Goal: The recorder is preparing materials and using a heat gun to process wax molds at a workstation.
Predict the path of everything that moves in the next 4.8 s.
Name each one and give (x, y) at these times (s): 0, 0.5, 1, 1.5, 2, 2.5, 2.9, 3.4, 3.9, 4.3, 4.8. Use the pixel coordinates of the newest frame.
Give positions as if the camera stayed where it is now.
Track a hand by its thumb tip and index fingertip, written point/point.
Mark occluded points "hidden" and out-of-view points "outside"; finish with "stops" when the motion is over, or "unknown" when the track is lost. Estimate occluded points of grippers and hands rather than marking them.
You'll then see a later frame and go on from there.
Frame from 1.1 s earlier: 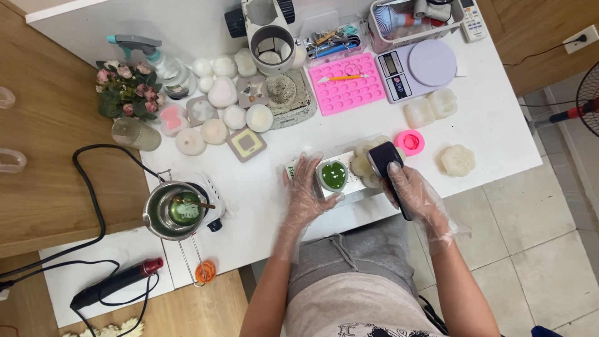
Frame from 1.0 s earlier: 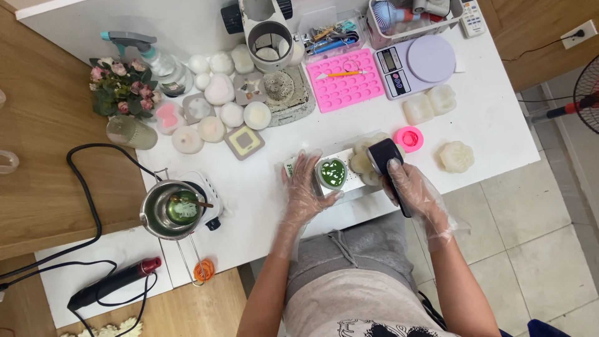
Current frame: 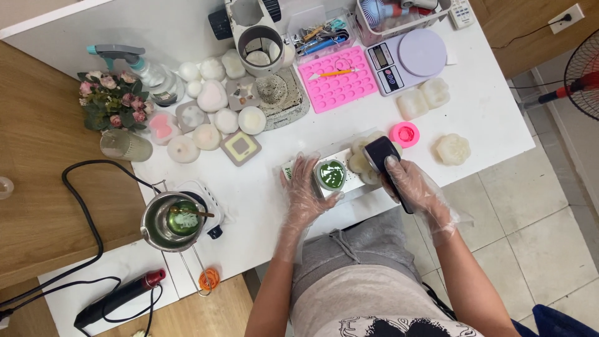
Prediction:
right hand: (391, 159)/(388, 186) (390, 160)/(385, 186) (398, 159)/(386, 186) (408, 153)/(385, 180) (402, 160)/(385, 184) (398, 162)/(384, 185) stops

